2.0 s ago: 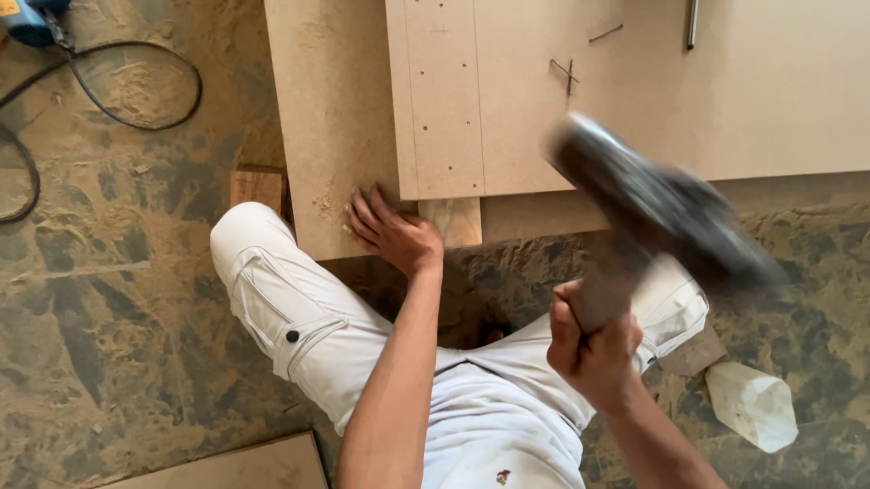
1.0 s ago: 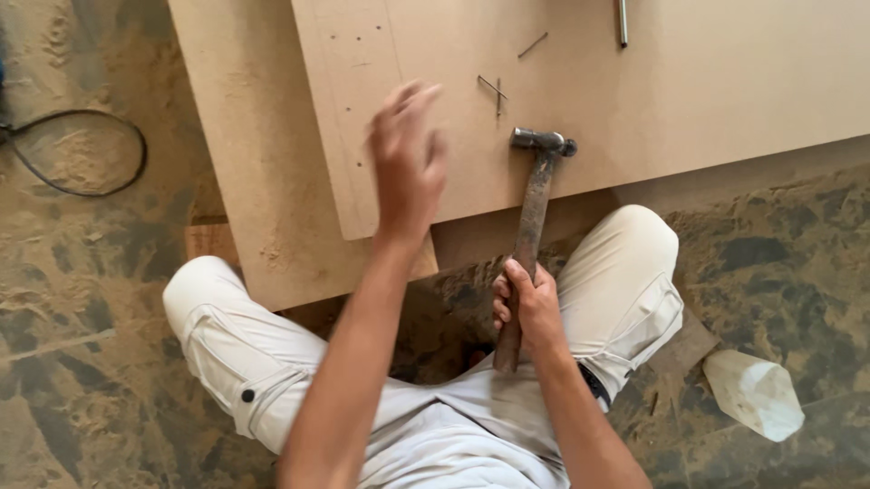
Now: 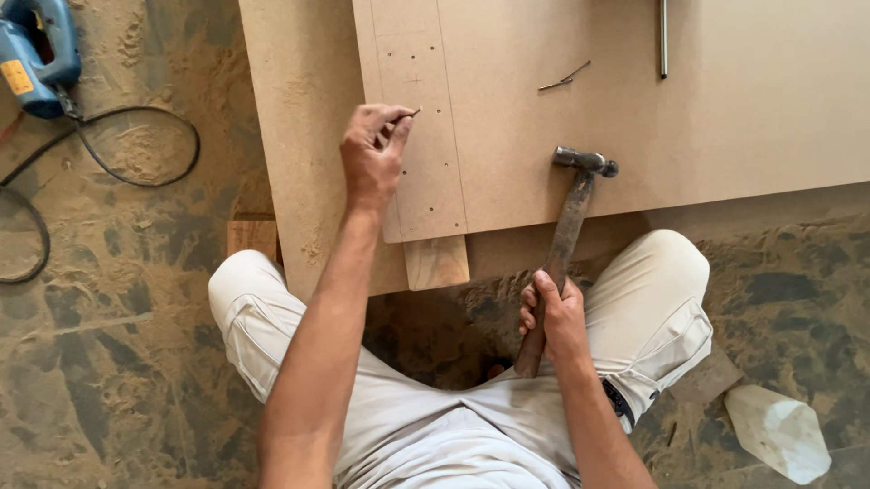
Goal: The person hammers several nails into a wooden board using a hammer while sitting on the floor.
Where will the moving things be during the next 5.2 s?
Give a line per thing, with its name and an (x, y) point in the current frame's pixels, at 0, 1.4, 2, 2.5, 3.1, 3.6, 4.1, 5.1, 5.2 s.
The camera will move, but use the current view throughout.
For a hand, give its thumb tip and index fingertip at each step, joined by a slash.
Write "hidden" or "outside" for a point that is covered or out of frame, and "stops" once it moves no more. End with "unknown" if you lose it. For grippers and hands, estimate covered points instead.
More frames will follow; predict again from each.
ball-peen hammer with wooden handle: (564, 238) (499, 154) (492, 160) (497, 160) (579, 95) (651, 99) (517, 154) (547, 126) (481, 165)
thin metal nail: (411, 114) (425, 130) (422, 132) (426, 148) stops
left hand: (412, 120)/(411, 111) (427, 138)/(422, 128) (423, 138)/(420, 130) (425, 149)/(420, 135) (425, 149)/(420, 140) (417, 150)/(420, 143) (389, 154)/(388, 111) (399, 173)/(374, 147) (399, 170)/(374, 144)
right hand: (540, 274)/(539, 286) (538, 226)/(547, 226) (528, 217)/(546, 213) (532, 226)/(546, 220) (582, 207)/(591, 209) (585, 220)/(586, 233) (536, 229)/(549, 225) (524, 220)/(539, 220) (522, 228)/(540, 222)

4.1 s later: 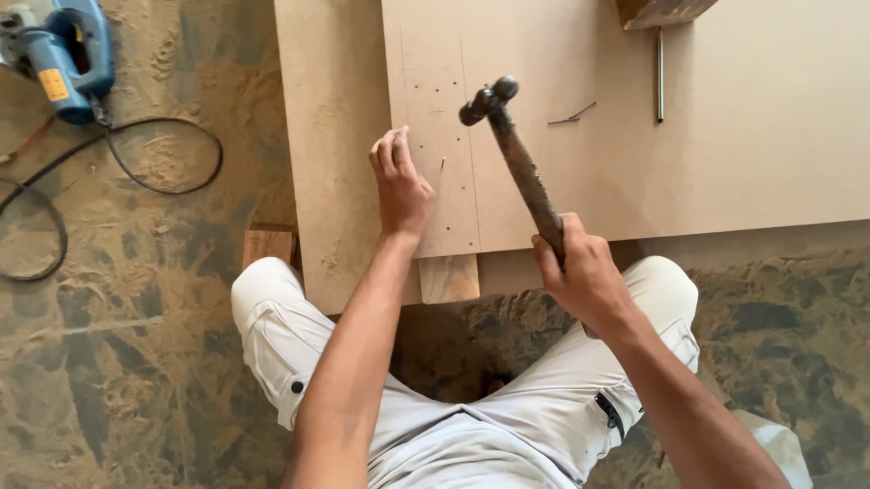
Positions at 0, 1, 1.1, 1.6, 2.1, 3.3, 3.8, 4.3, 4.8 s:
ball-peen hammer with wooden handle: (525, 174) (552, 150) (490, 184) (493, 184) (490, 196) (507, 177) (475, 196) (465, 193) (498, 193)
left hand: (404, 171)/(405, 133) (413, 189)/(390, 165) (412, 186)/(390, 162) (413, 187)/(392, 161) (411, 191)/(377, 160) (408, 190)/(381, 161) stops
right hand: (541, 241)/(553, 238) (531, 233)/(543, 234) (527, 241)/(543, 236) (529, 229)/(540, 226) (514, 251)/(529, 247) (524, 255)/(529, 243) (509, 272)/(519, 250) (502, 268)/(510, 246) (519, 265)/(529, 247)

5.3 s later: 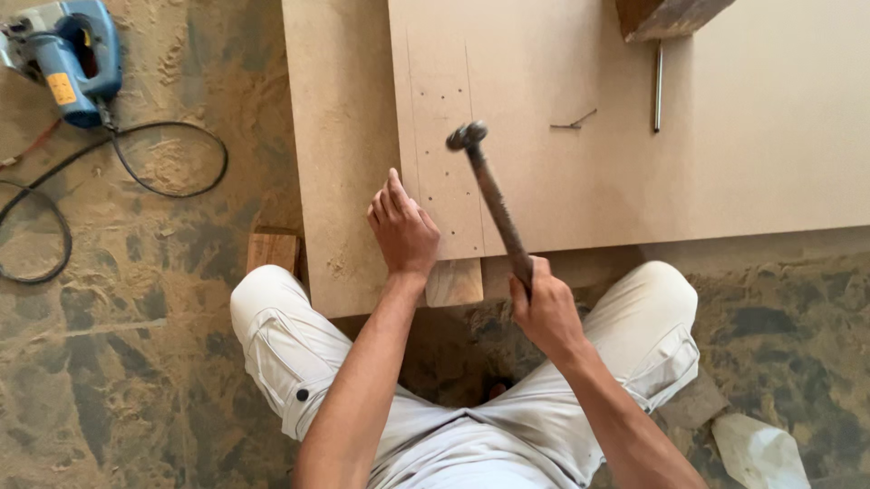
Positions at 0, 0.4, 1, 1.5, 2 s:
left hand: (411, 201)/(388, 168) (413, 200)/(389, 167) (412, 200)/(389, 167) (411, 193)/(389, 160) (444, 197)/(442, 166)
right hand: (513, 274)/(524, 269) (513, 284)/(525, 273) (507, 265)/(521, 260) (502, 280)/(515, 274) (507, 271)/(513, 287)

